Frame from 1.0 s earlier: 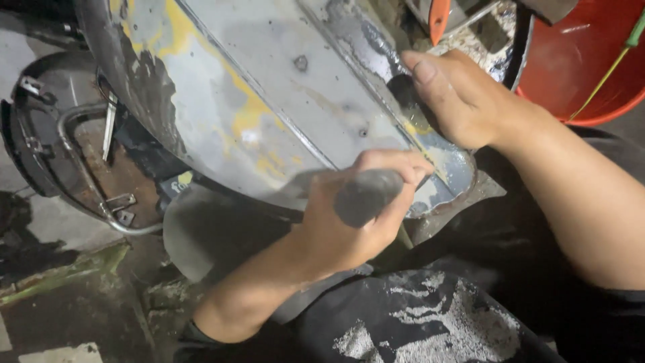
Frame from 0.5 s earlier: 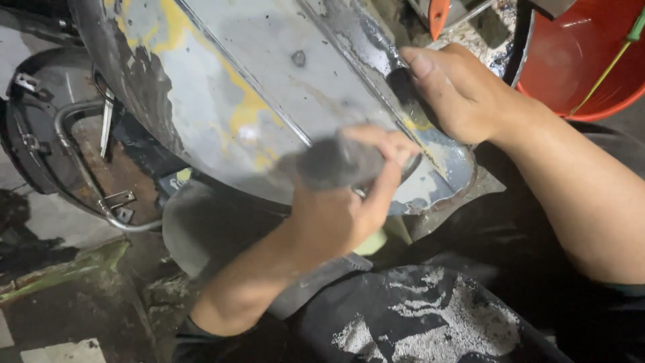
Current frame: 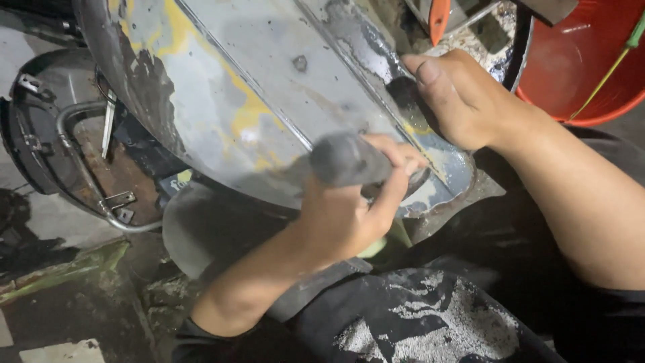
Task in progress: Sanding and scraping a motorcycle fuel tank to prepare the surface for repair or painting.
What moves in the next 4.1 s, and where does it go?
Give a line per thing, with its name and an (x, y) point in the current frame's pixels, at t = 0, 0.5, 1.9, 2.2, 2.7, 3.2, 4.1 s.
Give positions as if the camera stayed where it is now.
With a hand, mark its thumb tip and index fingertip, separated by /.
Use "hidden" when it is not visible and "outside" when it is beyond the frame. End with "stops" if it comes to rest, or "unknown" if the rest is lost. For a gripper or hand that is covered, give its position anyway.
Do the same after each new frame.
gray-handled paint scraper: (363, 164) (369, 161) (335, 128) (294, 93) (312, 99) (300, 101) (302, 106)
left hand: (419, 174)/(415, 179) (422, 172)/(415, 168) (394, 142)/(386, 134) (350, 98)/(338, 94) (360, 103)/(348, 109) (349, 100)/(342, 111) (357, 104)/(346, 108)
right hand: (424, 70)/(436, 103) (404, 79)/(430, 106) (407, 74)/(431, 106) stops

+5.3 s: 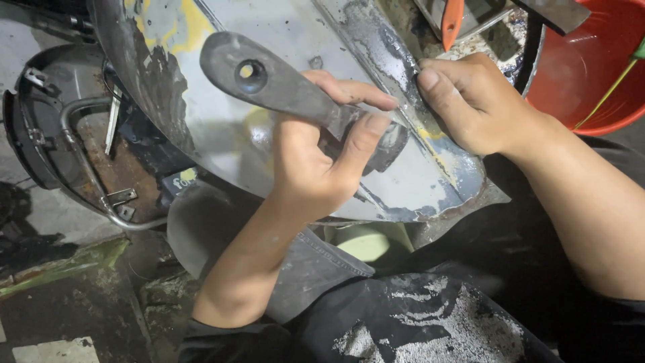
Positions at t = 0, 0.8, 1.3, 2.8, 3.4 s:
gray-handled paint scraper: (306, 100) (302, 95) (320, 92) (394, 76) (365, 66)
left hand: (381, 116)/(347, 99) (361, 119)/(374, 104) (381, 98)/(366, 97) (422, 72)/(389, 78) (403, 70)/(375, 73)

